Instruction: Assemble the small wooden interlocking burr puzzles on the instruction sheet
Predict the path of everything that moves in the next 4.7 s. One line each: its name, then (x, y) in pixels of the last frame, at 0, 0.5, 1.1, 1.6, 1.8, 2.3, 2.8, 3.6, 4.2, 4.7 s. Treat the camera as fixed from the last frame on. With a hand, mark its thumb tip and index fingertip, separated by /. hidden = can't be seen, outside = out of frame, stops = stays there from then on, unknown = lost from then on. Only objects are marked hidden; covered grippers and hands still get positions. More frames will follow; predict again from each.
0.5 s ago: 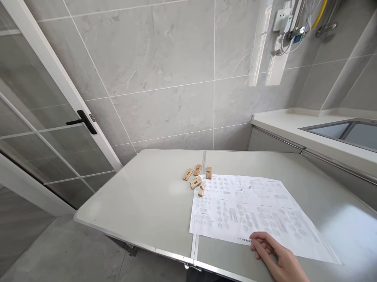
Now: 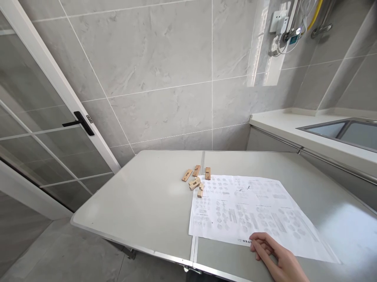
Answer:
dark wooden slotted puzzle piece: (187, 175) (187, 175) (187, 175) hidden hidden hidden hidden hidden (224, 174) (230, 180)
dark wooden notched puzzle piece: (196, 171) (196, 171) (196, 171) hidden hidden hidden (205, 170) (208, 170) (227, 177) (233, 192)
dark wooden notched puzzle piece: (207, 173) (207, 173) (207, 173) (207, 173) (209, 170) (212, 172) (214, 171) (214, 172) (229, 181) (242, 194)
right hand: (253, 242)/(250, 244) (252, 239)/(248, 243) (242, 208)/(239, 211) (236, 192)/(234, 195) (236, 192)/(234, 195) (236, 192)/(234, 195) (238, 191)/(236, 194) (237, 192)/(235, 194) (241, 189)/(238, 189) (243, 188)/(242, 187)

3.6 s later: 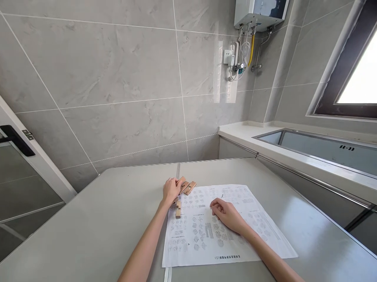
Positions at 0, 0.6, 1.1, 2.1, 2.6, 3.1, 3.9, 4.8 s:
dark wooden slotted puzzle piece: hidden (200, 189) (205, 196) (202, 201) (199, 197) (203, 200) stops
dark wooden notched puzzle piece: (184, 186) (203, 192) (209, 209) (202, 210) (211, 203) (208, 203) stops
dark wooden notched puzzle piece: (190, 188) (205, 196) (217, 209) (210, 216) stops
left hand: (181, 181)/(180, 187) (202, 189)/(201, 193) (204, 194)/(203, 200) (197, 194)/(203, 209) (200, 197)/(201, 206) (205, 207)/(205, 191) (207, 212)/(205, 192) (210, 215)/(204, 192)
right hand: (212, 207)/(211, 210) (215, 203)/(213, 204) (218, 202)/(216, 200) (222, 198)/(218, 190) (219, 209)/(210, 200) (212, 202)/(208, 203) stops

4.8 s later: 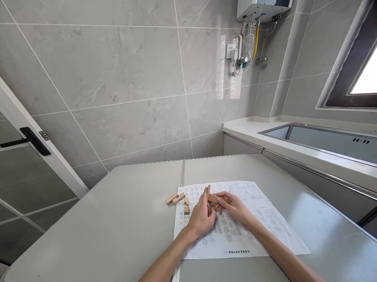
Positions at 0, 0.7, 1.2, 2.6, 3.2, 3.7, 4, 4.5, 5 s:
left hand: (215, 208)/(209, 186) (213, 206)/(210, 185) (214, 206)/(211, 186) (210, 203)/(214, 186) (213, 203)/(214, 187) (211, 202)/(213, 188) stops
right hand: (217, 197)/(213, 198) (217, 198)/(215, 199) (217, 198)/(215, 200) (215, 199)/(218, 209) (215, 197)/(218, 208) (215, 197)/(220, 210) (215, 198)/(221, 210) (214, 200)/(218, 210) (215, 198)/(217, 208)

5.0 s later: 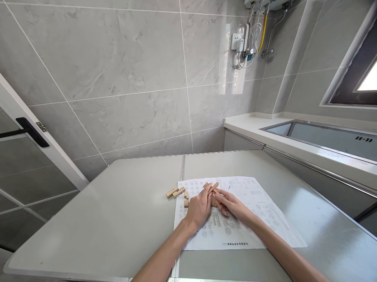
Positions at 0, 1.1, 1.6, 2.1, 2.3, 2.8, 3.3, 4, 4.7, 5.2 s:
dark wooden slotted puzzle piece: (214, 187) (204, 186) (206, 188) (218, 191) (218, 191) (214, 194) (212, 194) (217, 193) (237, 176) (254, 175)
dark wooden notched puzzle piece: (210, 189) (211, 186) (211, 194) (219, 202) (219, 202) (217, 202) (218, 194) (221, 193) (238, 179) (255, 177)
dark wooden notched puzzle piece: (215, 202) (215, 202) (217, 196) (220, 189) (218, 190) (216, 193) (216, 199) (217, 199) (238, 183) (256, 181)
left hand: (211, 194)/(213, 184) (201, 182)/(205, 187) (202, 182)/(203, 190) (210, 187)/(211, 194) (210, 187)/(212, 194) (208, 188)/(209, 194) (209, 188)/(210, 192) (208, 186)/(208, 190) (196, 183)/(195, 178) (175, 178)/(176, 184)
right hand: (215, 192)/(216, 202) (217, 190)/(218, 195) (214, 204)/(215, 190) (222, 183)/(217, 184) (221, 185)/(216, 186) (212, 198)/(212, 190) (210, 204)/(211, 191) (211, 206)/(211, 190) (229, 184)/(237, 177) (243, 178)/(257, 173)

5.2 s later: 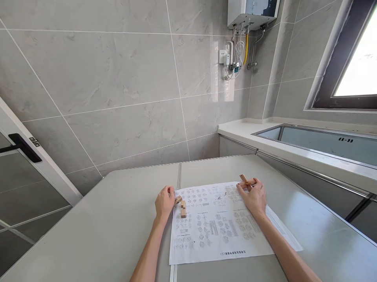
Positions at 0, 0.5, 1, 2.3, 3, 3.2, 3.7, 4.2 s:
light wooden notched puzzle bar: (183, 209) (183, 209) (183, 209) (200, 208) (202, 209) (204, 210) (206, 205) (205, 199)
light wooden notched puzzle bar: (178, 201) (181, 209) (183, 208) (196, 209) stops
light wooden notched puzzle bar: (172, 205) (176, 207) (178, 207) hidden (193, 215) (194, 215) (194, 216) hidden
left hand: (172, 188)/(174, 194) (178, 188)/(180, 196) (179, 190)/(179, 201) (198, 193)/(202, 199) (194, 198)/(195, 205) (196, 199)/(195, 206) (196, 196)/(197, 201) (207, 203)/(205, 210)
right hand: (239, 184)/(253, 179) (232, 187)/(235, 178) (221, 198)/(219, 199) (231, 194)/(229, 193) (210, 219)/(205, 202) (209, 224)/(204, 203) (208, 213)/(203, 197) (207, 213)/(205, 196)

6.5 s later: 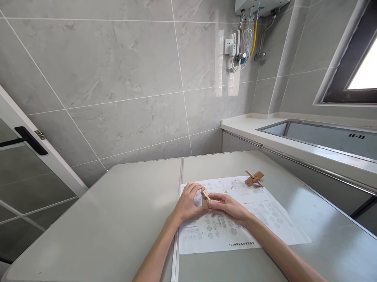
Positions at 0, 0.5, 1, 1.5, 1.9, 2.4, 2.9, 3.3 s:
light wooden notched puzzle bar: (206, 195) (208, 197) (208, 198) (203, 198) (208, 200) (210, 197) (196, 183) (206, 194)
light wooden notched puzzle bar: (204, 201) (204, 198) (203, 199) (199, 194) (203, 204) (210, 199) (191, 188) (200, 200)
light wooden notched puzzle bar: (195, 196) (199, 195) (199, 198) (199, 196) (204, 197) (205, 196) (191, 189) (204, 207)
left hand: (210, 208)/(207, 191) (211, 209)/(205, 191) (211, 210)/(206, 193) (211, 206)/(205, 188) (214, 214)/(213, 192) (212, 200)/(209, 202) (194, 182)/(195, 186) (203, 189)/(202, 194)
right hand: (210, 202)/(203, 199) (209, 198)/(205, 194) (209, 198)/(207, 196) (209, 199)/(206, 197) (209, 195)/(207, 198) (213, 193)/(211, 196) (210, 195)/(209, 194) (208, 199)/(208, 196)

